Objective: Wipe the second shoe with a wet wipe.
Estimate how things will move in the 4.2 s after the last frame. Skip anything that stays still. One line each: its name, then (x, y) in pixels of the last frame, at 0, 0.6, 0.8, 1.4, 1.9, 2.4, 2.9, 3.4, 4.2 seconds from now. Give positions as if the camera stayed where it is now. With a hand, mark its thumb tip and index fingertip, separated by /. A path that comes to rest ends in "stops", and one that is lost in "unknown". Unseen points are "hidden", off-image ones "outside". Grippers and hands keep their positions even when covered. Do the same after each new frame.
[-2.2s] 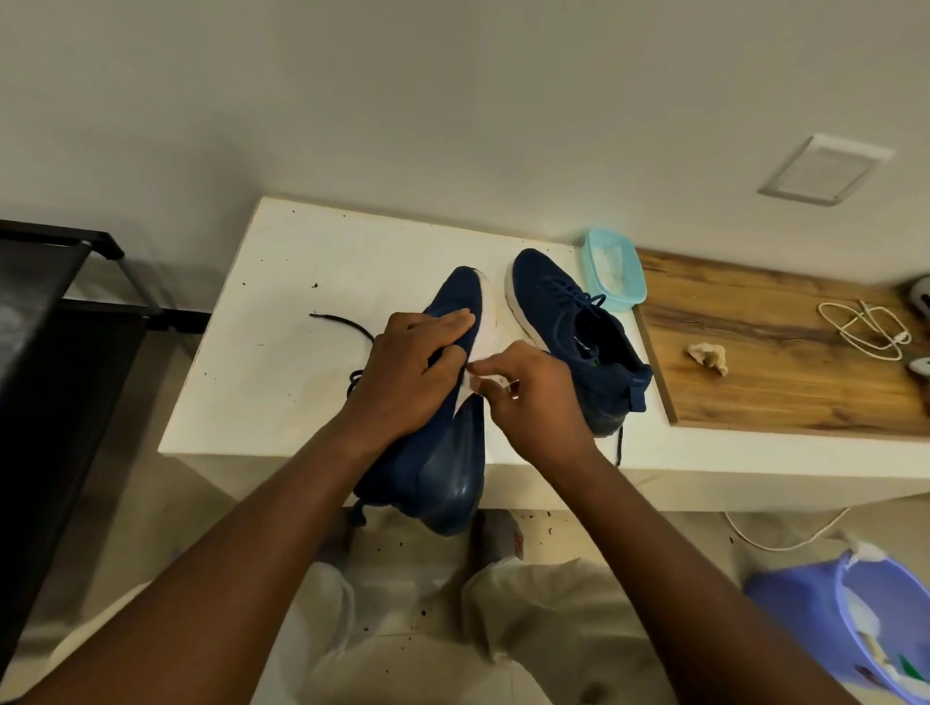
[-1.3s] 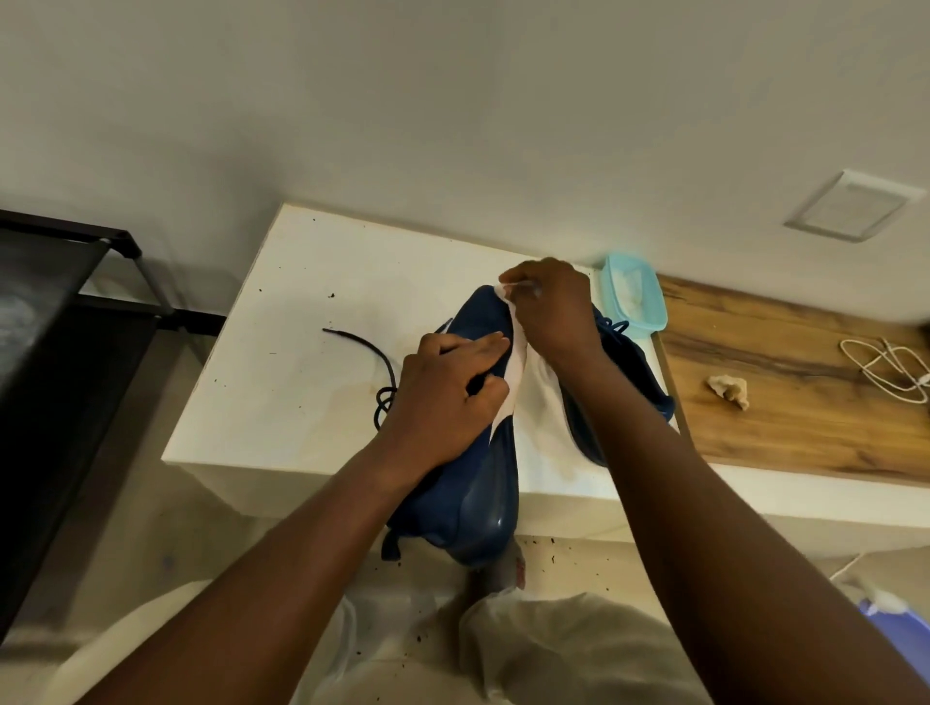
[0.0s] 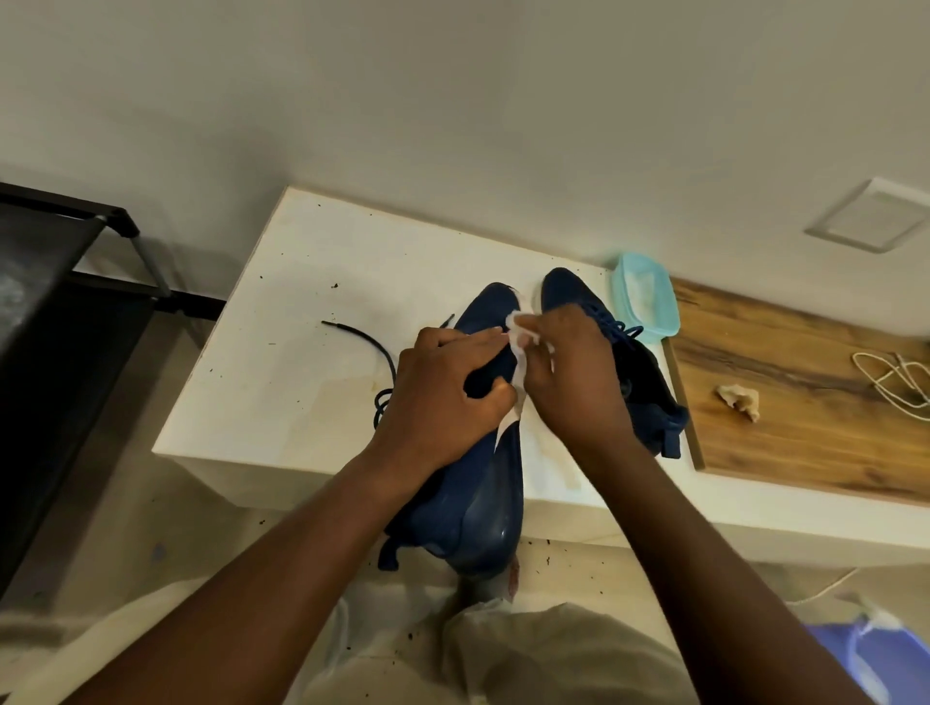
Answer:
white wet wipe: (520, 329) (501, 452) (503, 440) (511, 438) (514, 433) (562, 512) (525, 486) (482, 481) (516, 435)
right hand: (535, 340)/(515, 320) (519, 463)/(502, 438) (522, 446)/(501, 423) (529, 438)/(507, 421) (520, 437)/(503, 422) (565, 523)/(555, 495) (552, 478)/(537, 462) (499, 494)/(481, 477) (527, 431)/(507, 423)

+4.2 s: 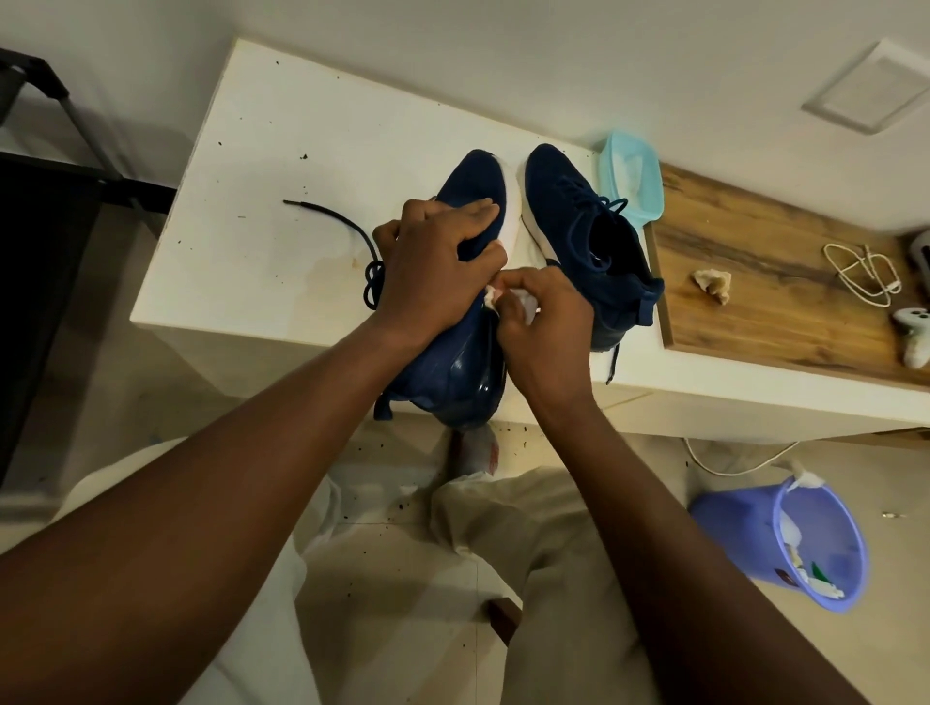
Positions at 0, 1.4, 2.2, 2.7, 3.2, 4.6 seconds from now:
navy blue sneaker: (452, 294) (452, 289) (521, 303) (527, 180) (531, 122) (525, 126)
white wet wipe: (498, 299) (492, 328) (552, 342) (552, 209) (553, 169) (600, 56)
left hand: (497, 240)/(493, 198) (493, 224)/(490, 196) (522, 402)/(483, 374) (556, 114)/(527, 155) (539, 39)/(533, 66) outside/(524, 20)
right hand: (509, 296)/(490, 288) (505, 327)/(485, 326) (548, 337)/(538, 329) (573, 220)/(563, 195) (559, 214)/(574, 152) (643, 77)/(645, 34)

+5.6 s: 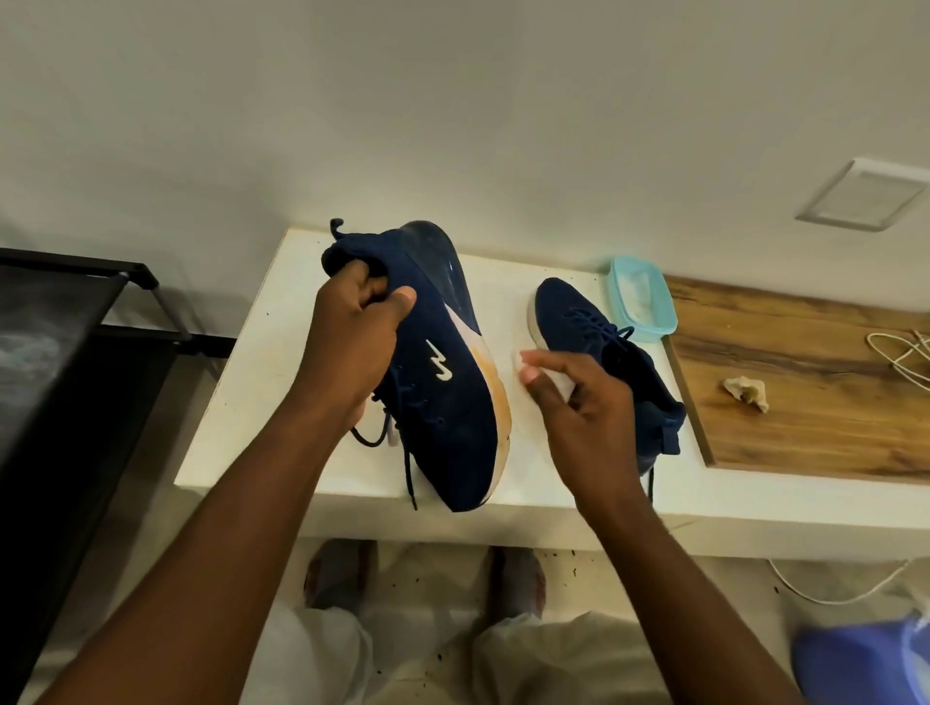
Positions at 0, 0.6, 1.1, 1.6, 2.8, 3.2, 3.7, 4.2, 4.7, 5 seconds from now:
navy blue sneaker: (430, 360) (404, 427) (407, 426) (400, 426) (393, 422) (393, 419) (391, 419) (393, 414) (393, 411) (388, 407)
white wet wipe: (527, 366) (460, 437) (450, 446) (435, 445) (457, 408) (447, 430) (431, 430) (423, 418) (418, 447) (407, 459)
left hand: (406, 292)/(412, 268) (420, 329)/(399, 316) (449, 350)/(392, 301) (440, 347)/(388, 306) (427, 343)/(394, 311) (428, 343)/(391, 313) (425, 340)/(388, 311) (429, 341)/(394, 313) (430, 340)/(387, 307) (419, 337)/(386, 310)
right hand: (528, 368)/(524, 352) (469, 438)/(456, 423) (466, 442)/(449, 432) (449, 440)/(433, 435) (459, 411)/(459, 400) (434, 462)/(440, 416) (431, 439)/(416, 414) (425, 433)/(423, 417) (421, 461)/(417, 449) (412, 467)/(407, 454)

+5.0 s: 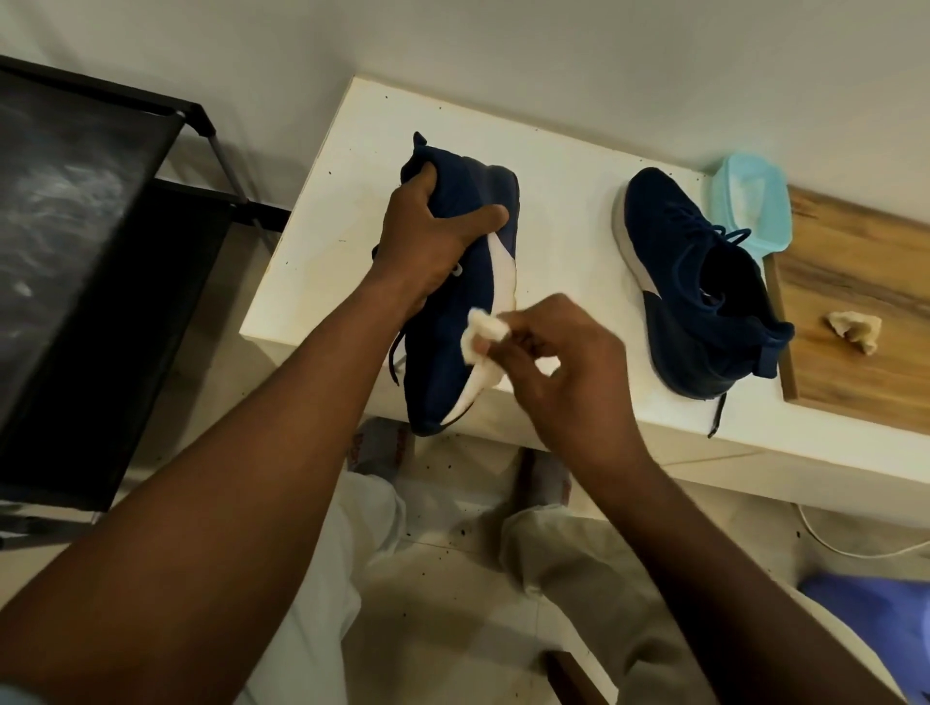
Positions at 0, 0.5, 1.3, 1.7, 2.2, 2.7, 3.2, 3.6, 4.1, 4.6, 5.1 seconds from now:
navy blue sneaker: (456, 286) (453, 289) (453, 289) (450, 289) (449, 293) (447, 295) (449, 315) (451, 316) (461, 315) (468, 311) (466, 308)
white wet wipe: (482, 334) (491, 313) (487, 265) (493, 245) (490, 248) (482, 226) (489, 197) (495, 176) (501, 240) (500, 319) (457, 353)
left hand: (502, 208)/(466, 176) (498, 209)/(466, 179) (494, 205)/(463, 181) (491, 194)/(459, 181) (494, 199)/(478, 175) (461, 196)/(472, 170) (461, 212)/(474, 174) (463, 213)/(476, 176) (470, 211)/(482, 177) (471, 214)/(492, 189) (470, 210)/(488, 182)
right hand: (487, 344)/(483, 330) (496, 324)/(485, 301) (518, 270)/(492, 253) (501, 249)/(486, 233) (506, 239)/(492, 231) (494, 227)/(476, 220) (510, 206)/(491, 216) (517, 182)/(492, 181) (518, 251)/(497, 244) (527, 349)/(497, 320) (486, 389)/(454, 356)

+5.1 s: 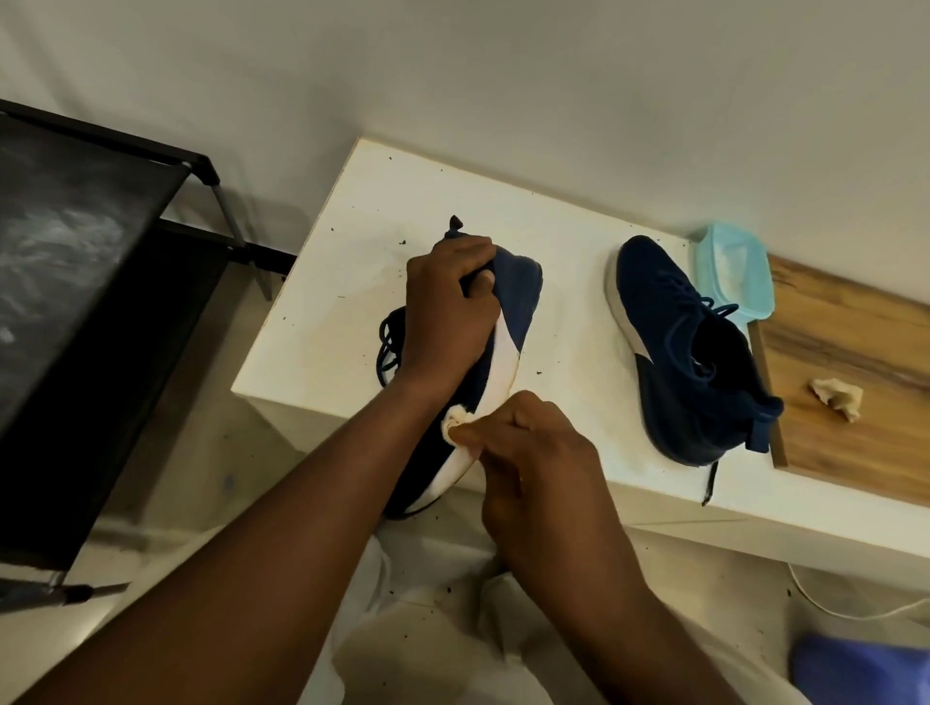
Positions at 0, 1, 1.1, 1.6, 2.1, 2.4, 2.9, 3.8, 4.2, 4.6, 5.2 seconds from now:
navy blue sneaker: (464, 371) (452, 364) (458, 364) (459, 351) (476, 325) (484, 308) (486, 302) stops
white wet wipe: (456, 424) (498, 327) (512, 329) (500, 318) (474, 366) (485, 342) (449, 382) (477, 353) (447, 359) (440, 377) (431, 411)
left hand: (471, 276)/(489, 251) (497, 292)/(486, 254) (516, 293)/(501, 255) (509, 267)/(501, 236) (513, 259)/(496, 229) (515, 269)/(502, 240) (519, 268)/(510, 244) stops
right hand: (485, 462)/(453, 429) (517, 334)/(502, 319) (528, 334)/(512, 321) (516, 326)/(501, 309) (481, 382)/(480, 361) (490, 363)/(485, 337) (480, 414)/(457, 377) (519, 388)/(478, 353) (465, 422)/(442, 391) (468, 396)/(452, 367) (469, 454)/(437, 413)

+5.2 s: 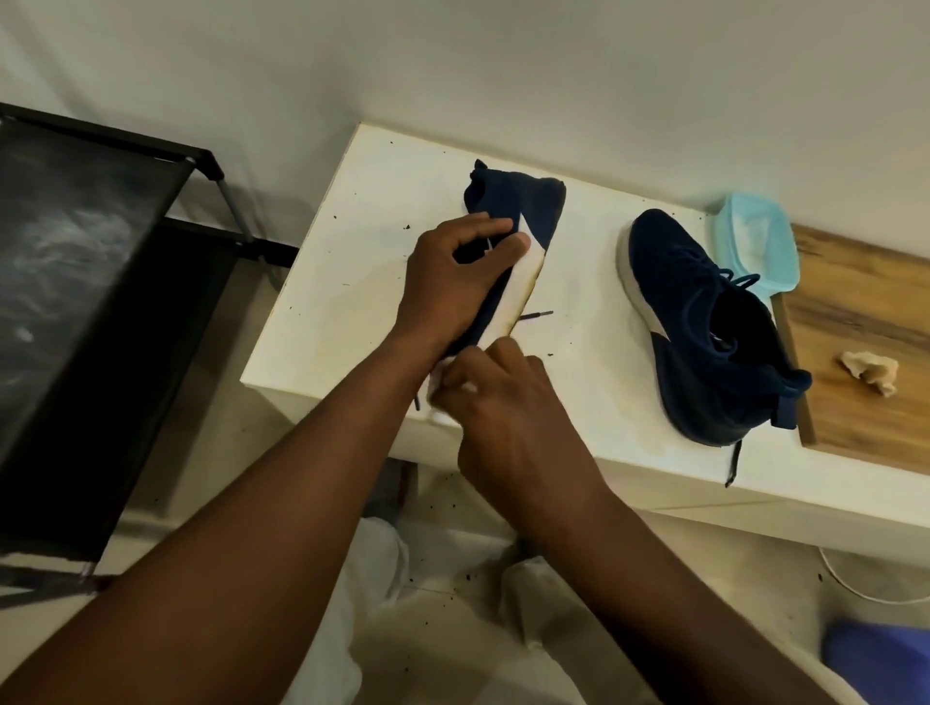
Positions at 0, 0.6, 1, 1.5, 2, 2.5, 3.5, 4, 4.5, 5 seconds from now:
navy blue sneaker: (493, 279) (509, 279) (516, 270) (517, 281) (530, 289) (535, 305) (526, 325) stops
white wet wipe: (439, 395) (513, 321) (524, 327) (542, 316) (574, 296) (567, 306) (606, 321) (546, 328) (574, 301) (545, 320)
left hand: (523, 238)/(510, 224) (548, 249)/(531, 231) (559, 243)/(542, 224) (553, 254)/(543, 236) (527, 259)/(500, 231) (547, 273)/(531, 262) (550, 294)/(540, 284) (530, 308)/(530, 287) (524, 314)/(548, 287) (524, 317)/(547, 293)
right hand: (479, 438)/(445, 397) (561, 332)/(521, 311) (571, 339)/(534, 312) (585, 334)/(550, 307) (596, 341)/(577, 302) (593, 329)/(571, 312) (631, 316)/(619, 309) (559, 360)/(532, 346) (604, 321)/(591, 305) (574, 342)/(550, 329)

